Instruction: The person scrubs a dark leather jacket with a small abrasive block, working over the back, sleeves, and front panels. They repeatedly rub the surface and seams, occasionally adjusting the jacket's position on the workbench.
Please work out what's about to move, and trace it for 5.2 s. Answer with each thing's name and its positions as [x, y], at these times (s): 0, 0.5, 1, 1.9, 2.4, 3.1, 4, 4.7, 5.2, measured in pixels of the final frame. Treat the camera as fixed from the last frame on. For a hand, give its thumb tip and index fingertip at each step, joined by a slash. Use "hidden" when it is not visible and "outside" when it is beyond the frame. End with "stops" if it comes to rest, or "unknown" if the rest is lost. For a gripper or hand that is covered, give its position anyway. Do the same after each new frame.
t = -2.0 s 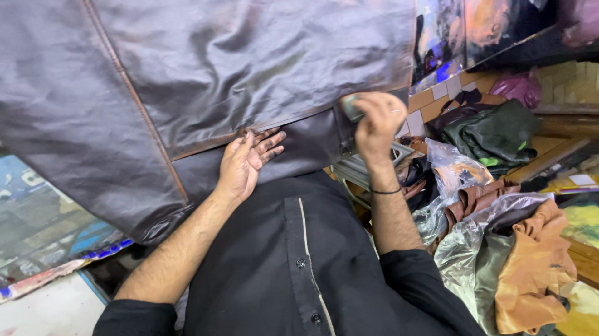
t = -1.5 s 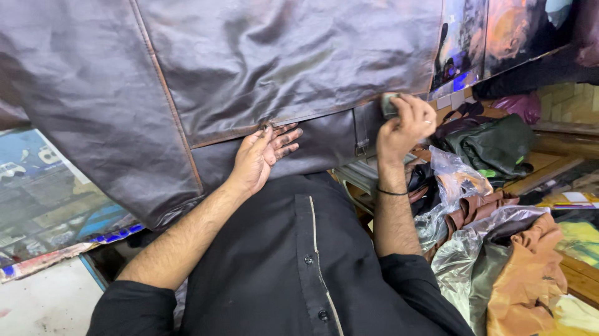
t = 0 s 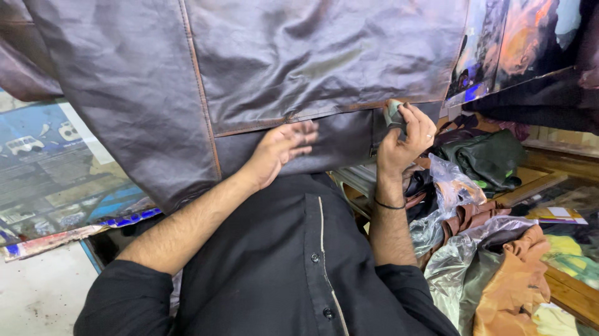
dark brown leather jacket: [299, 37] [299, 37] [299, 37] [299, 37] [330, 7] [324, 3] [301, 13] [315, 11] [320, 13]
small gray and orange abrasive block: [395, 114] [369, 115] [381, 108] [342, 102] [301, 100] [334, 104] [230, 100] [359, 82] [305, 95]
left hand: [304, 136]/[315, 128] [333, 127]/[344, 109] [314, 140]/[325, 122] [235, 124]/[234, 97] [179, 118]/[110, 71] [134, 102]/[41, 60] [127, 121]/[135, 118] [122, 70]/[56, 40] [102, 16]/outside
right hand: [401, 129]/[403, 108] [388, 121]/[378, 108] [384, 120]/[375, 101] [347, 115]/[338, 97] [305, 112]/[291, 92] [341, 114]/[341, 93] [250, 90]/[233, 71] [353, 77]/[362, 64] [321, 99]/[323, 81]

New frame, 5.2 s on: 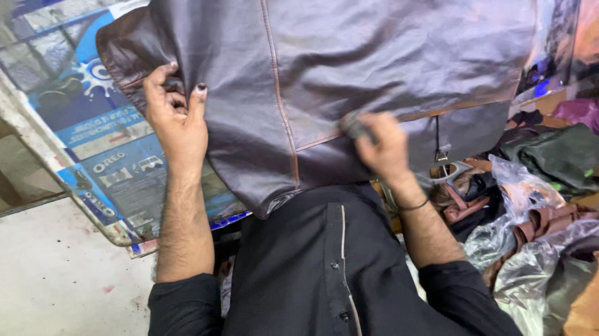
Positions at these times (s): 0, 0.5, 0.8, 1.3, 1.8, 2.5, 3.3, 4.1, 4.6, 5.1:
dark brown leather jacket: [360, 56] [363, 56] [365, 56] [361, 53] [355, 42] [353, 37] [345, 46] [257, 49] [279, 53] [290, 66]
small gray and orange abrasive block: [353, 125] [395, 77] [426, 45] [437, 53] [366, 39] [361, 16] outside [413, 42] [588, 77] outside
left hand: [203, 86]/[174, 69] [205, 95]/[176, 79] [206, 99]/[179, 82] [212, 96]/[187, 74] outside outside outside [142, 54]/[117, 43] [241, 139]/[218, 121] [241, 151]/[223, 134]
right hand: [368, 127]/[368, 110] [380, 93]/[385, 79] [407, 48]/[410, 37] [438, 64]/[445, 37] [378, 46]/[368, 37] unknown

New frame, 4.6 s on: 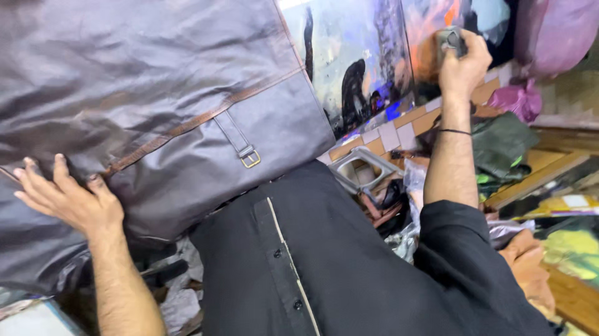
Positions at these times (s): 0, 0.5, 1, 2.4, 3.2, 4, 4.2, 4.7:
dark brown leather jacket: [122, 61] [138, 75] [120, 63] [120, 63] [120, 63] [115, 74] [108, 78] [101, 78]
small gray and orange abrasive block: [449, 43] [463, 39] [437, 53] [416, 9] [244, 0] [190, 47] [193, 13] [209, 76]
left hand: [91, 171]/[59, 155] [89, 187]/[66, 171] [101, 198]/[73, 186] [250, 121]/[235, 84] [253, 130]/[245, 103] [186, 128]/[202, 126] [187, 132]/[204, 131] [187, 130]/[201, 132]
right hand: [454, 38]/[463, 24] [460, 51]/[466, 38] [442, 50]/[438, 38] [402, 12]/outside outside [204, 26]/[191, 9] [199, 38]/[186, 23] [221, 65]/[213, 52]

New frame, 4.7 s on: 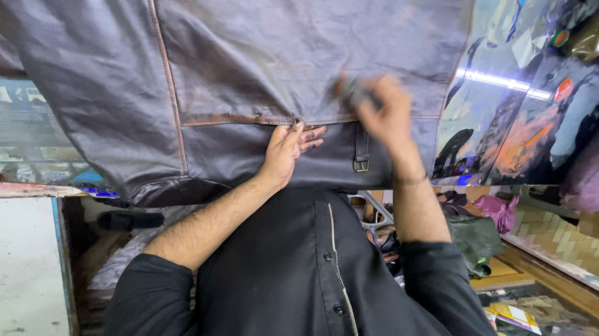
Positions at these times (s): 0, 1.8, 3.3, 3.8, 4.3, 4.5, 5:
dark brown leather jacket: [267, 42] [293, 8] outside outside outside outside [324, 176]
small gray and orange abrasive block: [354, 93] outside [436, 165] [492, 126] [500, 123] [500, 112] [461, 150]
left hand: [299, 121]/[306, 128] [296, 142]/[300, 138] outside unknown
right hand: [370, 91]/[374, 79] [486, 9]/outside [446, 177]/[444, 172] [496, 122]/[511, 126] [499, 125]/[513, 127] [498, 116]/[513, 118] [464, 155]/[483, 152]

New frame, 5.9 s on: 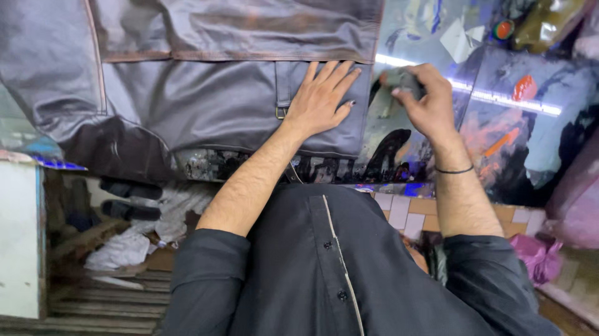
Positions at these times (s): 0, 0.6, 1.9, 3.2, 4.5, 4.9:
small gray and orange abrasive block: [401, 83] [381, 176] [375, 140] [379, 92] [406, 48] [379, 182]
left hand: [350, 107]/[356, 70] [354, 109]/[359, 74] [344, 139]/[353, 89] [345, 139]/[355, 87] [349, 108]/[355, 77] [352, 106]/[359, 80]
right hand: [396, 94]/[405, 76] [387, 186]/[375, 170] [384, 141]/[374, 128] [388, 99]/[378, 83] [401, 54]/[412, 35] [376, 187]/[379, 173]

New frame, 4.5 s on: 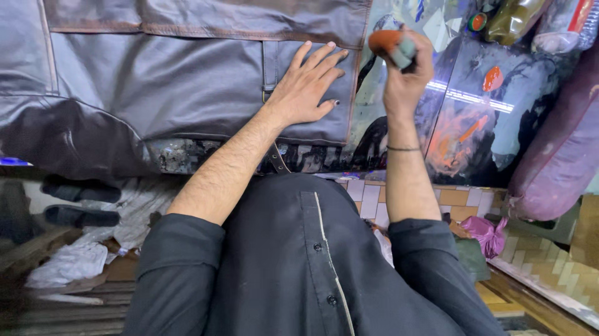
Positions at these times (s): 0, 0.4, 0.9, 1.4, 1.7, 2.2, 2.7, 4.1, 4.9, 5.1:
dark brown leather jacket: [173, 33] [173, 33] outside outside outside outside outside outside outside outside
small gray and orange abrasive block: [393, 48] [358, 179] [332, 126] [325, 93] [322, 50] [311, 22] [298, 32] outside [318, 63] [331, 79]
left hand: [333, 105]/[340, 73] [335, 103]/[343, 76] [265, 52]/[277, 21] outside outside outside outside outside [218, 68]/[219, 18] [222, 72]/[224, 23]
right hand: [386, 53]/[400, 35] [355, 184]/[358, 171] [341, 131]/[343, 116] [331, 90]/[340, 81] [318, 51]/[331, 44] [300, 15]/[312, 16] [297, 30]/[307, 24] outside [312, 57]/[321, 61] [325, 87]/[331, 76]

